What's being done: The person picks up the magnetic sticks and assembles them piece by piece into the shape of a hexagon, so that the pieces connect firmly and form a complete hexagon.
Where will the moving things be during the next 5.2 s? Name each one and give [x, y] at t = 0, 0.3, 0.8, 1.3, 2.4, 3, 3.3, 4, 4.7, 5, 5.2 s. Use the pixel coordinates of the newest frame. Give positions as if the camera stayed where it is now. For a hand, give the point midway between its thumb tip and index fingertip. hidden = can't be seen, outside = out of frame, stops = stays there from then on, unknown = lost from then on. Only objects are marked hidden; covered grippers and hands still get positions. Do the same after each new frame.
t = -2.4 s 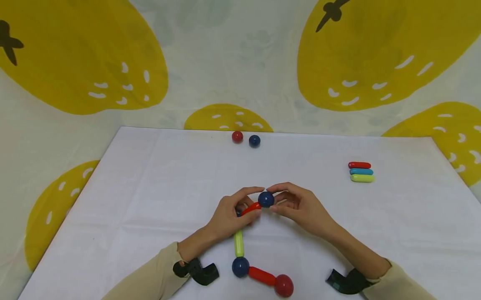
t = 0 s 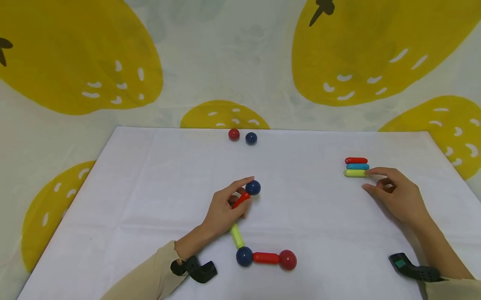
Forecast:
magnetic stick and ball chain: [241, 247] [241, 247] [240, 247] [239, 246] [240, 247] [239, 252] [237, 255] stops
dark blue magnetic ball: [253, 187] [253, 187] [253, 187] [253, 187] [252, 187] [248, 191] [237, 192] [230, 194] stops
lime green magnetic stick: [356, 173] [348, 174] [346, 173] [308, 174] [269, 192] [265, 194] [255, 191] [244, 191] stops
right hand: [374, 180] [364, 181] [358, 177] [321, 181] [282, 197] [277, 199] [268, 196] [261, 189] [259, 141] [254, 140] [253, 142]

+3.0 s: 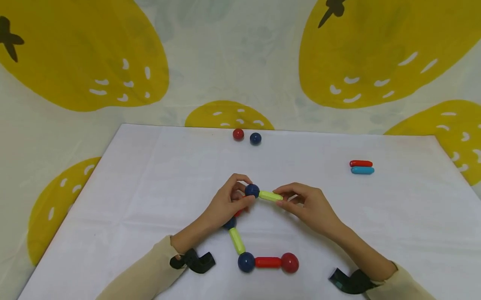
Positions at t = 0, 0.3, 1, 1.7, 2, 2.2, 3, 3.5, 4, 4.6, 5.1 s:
dark blue magnetic ball: [252, 192] [241, 192] [234, 194] stops
lime green magnetic stick: [271, 197] [261, 194] [251, 193] stops
dark blue magnetic ball: [256, 138] [256, 138] [256, 138] [256, 138] [254, 139] [254, 139] [266, 143] [281, 164] [277, 186] [272, 193] [270, 192]
right hand: [281, 200] [272, 197] [265, 190] [264, 142] [258, 140] [257, 142] [268, 144] [283, 164] [280, 188] [274, 197] [274, 196]

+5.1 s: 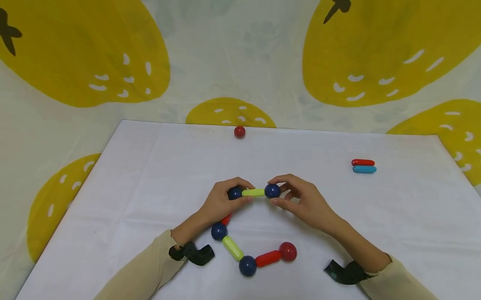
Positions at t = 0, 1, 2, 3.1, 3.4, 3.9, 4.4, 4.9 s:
magnetic stick and ball chain: [240, 257] [242, 265] [253, 249] [260, 247] stops
dark blue magnetic ball: [234, 193] [232, 199] hidden [229, 212] stops
lime green magnetic stick: [253, 193] [245, 196] [240, 191] stops
dark blue magnetic ball: [272, 191] [262, 187] [251, 180] stops
light blue magnetic stick: [365, 169] [365, 169] [365, 169] [365, 169] [365, 169] [365, 169] [350, 164] [312, 171]
left hand: [258, 195] [260, 191] [253, 183] [255, 183] stops
right hand: [276, 195] [272, 196] [287, 219] [366, 166] [378, 169] [372, 170] [355, 167] [316, 173]

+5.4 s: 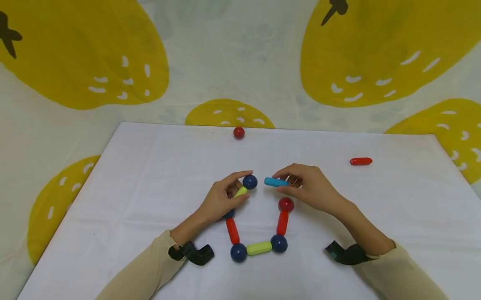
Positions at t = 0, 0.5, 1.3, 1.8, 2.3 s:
dark blue magnetic ball: [228, 213] [228, 213] [217, 228] [212, 229] [212, 230]
lime green magnetic stick: [241, 192] [240, 193] [224, 214] [217, 214] [217, 214]
dark blue magnetic ball: [250, 182] [249, 182] [231, 190] [224, 189] [223, 189]
light blue magnetic stick: [277, 182] [268, 183] [249, 187] [241, 185] [239, 185]
left hand: [255, 185] [255, 185] [252, 188] [243, 186] [246, 187]
right hand: [282, 186] [273, 187] [262, 194] [261, 185] [245, 139]

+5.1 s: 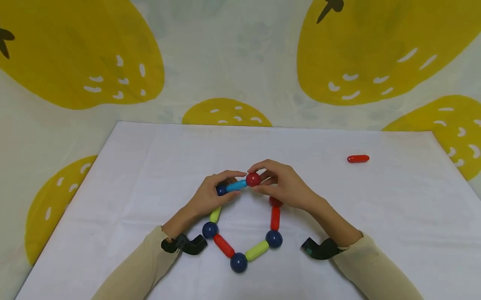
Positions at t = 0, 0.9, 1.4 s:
right hand: [257, 183] [335, 152] [367, 156]

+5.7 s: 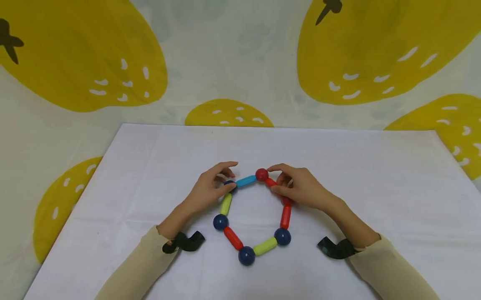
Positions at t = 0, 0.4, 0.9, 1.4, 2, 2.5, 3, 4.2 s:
magnetic stick and ball chain: [265, 247] [266, 240] [266, 238] [267, 233] [267, 230] [264, 230] [262, 224] [267, 222]
dark blue magnetic ball: [221, 222] [231, 206] [237, 199] [233, 197] [232, 199] hidden hidden [225, 192]
lime green magnetic stick: [226, 204] [241, 190] [247, 185] [240, 186] [241, 183] [239, 183] [236, 181] [238, 179]
dark blue magnetic ball: [230, 186] [248, 177] [255, 172] [250, 174] [248, 172] [249, 171] [245, 169] [245, 168]
light blue magnetic stick: [246, 181] [265, 177] [272, 174] [266, 175] [265, 172] [265, 172] [261, 170] [262, 167]
red magnetic ball: [262, 175] [282, 175] [288, 174] [282, 174] [281, 172] [281, 171] [278, 169] [277, 167]
red magnetic stick: [273, 185] [290, 187] [295, 187] [293, 187] [291, 183] [292, 183] [289, 181] [289, 178]
left hand: [240, 175] [237, 189] [248, 198] [240, 200] [248, 220] [251, 231] [249, 225] [240, 196]
right hand: [276, 182] [294, 182] [298, 184] [295, 185] [291, 208] [259, 235] [258, 229] [302, 200]

